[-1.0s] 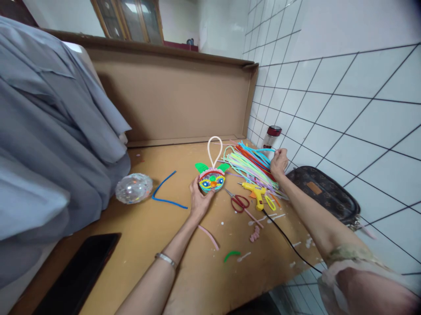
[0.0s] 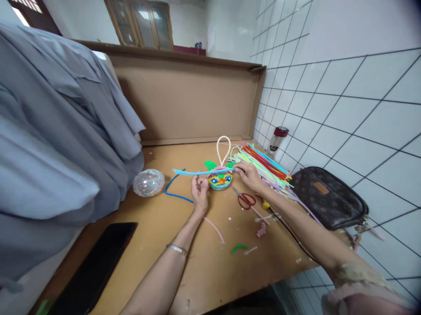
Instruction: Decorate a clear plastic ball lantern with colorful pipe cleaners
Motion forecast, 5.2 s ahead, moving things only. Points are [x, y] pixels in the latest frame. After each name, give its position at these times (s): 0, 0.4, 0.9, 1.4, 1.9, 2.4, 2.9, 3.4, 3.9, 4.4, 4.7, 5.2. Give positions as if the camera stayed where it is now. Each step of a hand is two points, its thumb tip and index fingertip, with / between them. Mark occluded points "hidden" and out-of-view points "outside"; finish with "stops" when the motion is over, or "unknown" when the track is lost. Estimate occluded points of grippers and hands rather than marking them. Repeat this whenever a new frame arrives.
light blue pipe cleaner: [204, 172] [204, 176] [204, 176] [189, 179] [192, 182] [193, 185] [200, 194] [224, 171] [217, 170] [210, 181] [210, 173] [210, 172]
light blue pipe cleaner: [205, 173] [205, 175] [206, 175] [190, 179] [208, 174] [268, 150] [268, 160] [268, 160] [268, 160] [268, 160] [268, 160] hidden
left hand: [205, 180]/[201, 173] [200, 177]/[200, 174] [201, 177]/[200, 175] [195, 179]/[200, 180] [192, 179]/[197, 187] [181, 179]/[187, 187] [193, 186]/[199, 194] [225, 207]/[225, 213] [199, 189]/[200, 189] [207, 180]/[212, 177] [206, 177]/[209, 173] [205, 177]/[206, 177]
right hand: [234, 168]/[231, 172] [233, 169]/[230, 173] [234, 168]/[231, 171] [217, 188]/[213, 190] [230, 185]/[225, 186] [277, 162]/[274, 160] [237, 186]/[233, 183] [235, 190]/[231, 193] [232, 186]/[230, 189] [221, 179]/[218, 176] [232, 172]/[227, 172] [236, 170]/[231, 170]

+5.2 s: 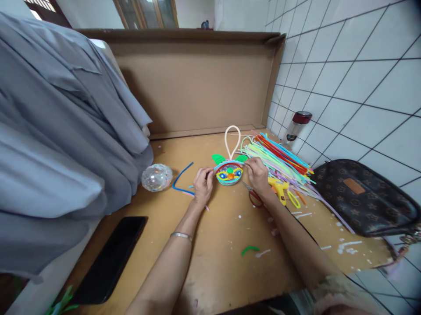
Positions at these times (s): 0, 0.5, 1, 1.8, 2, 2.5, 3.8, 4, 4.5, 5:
right hand: [248, 164]/[242, 165] [244, 167]/[241, 168] [243, 168]/[241, 167] [242, 169]/[239, 169] stops

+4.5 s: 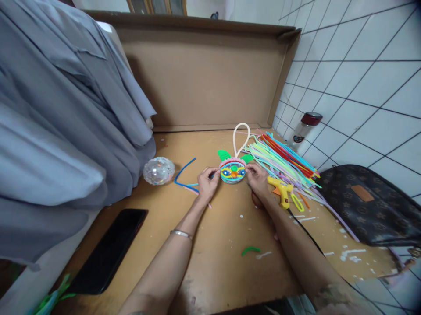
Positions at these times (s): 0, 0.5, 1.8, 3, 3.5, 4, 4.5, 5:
right hand: [246, 169]/[244, 170] [246, 170]/[243, 170] [247, 170]/[241, 165] [247, 173]/[238, 165] stops

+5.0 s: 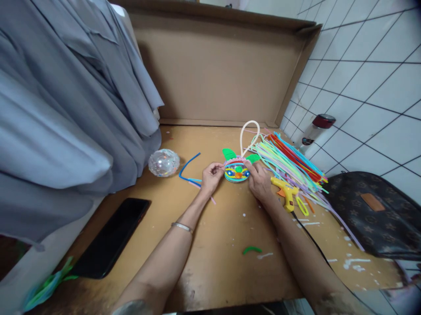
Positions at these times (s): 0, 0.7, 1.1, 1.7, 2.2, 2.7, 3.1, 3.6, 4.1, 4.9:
right hand: [251, 173]/[243, 162] [251, 172]/[249, 160] [251, 172]/[249, 160] [252, 171]/[252, 165] [253, 170]/[256, 166] [252, 169]/[249, 168] [252, 168]/[248, 168] [252, 169]/[248, 169] [252, 171]/[245, 163] [253, 173]/[244, 164]

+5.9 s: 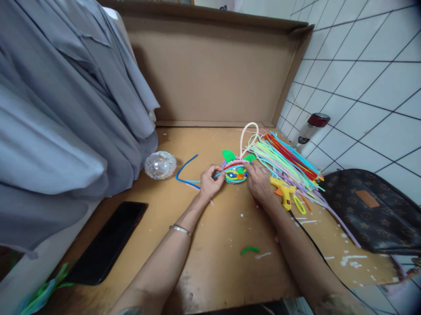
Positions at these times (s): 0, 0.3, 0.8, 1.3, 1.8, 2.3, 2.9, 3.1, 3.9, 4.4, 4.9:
right hand: [249, 172]/[242, 164] [249, 172]/[242, 164] [251, 169]/[249, 162] stops

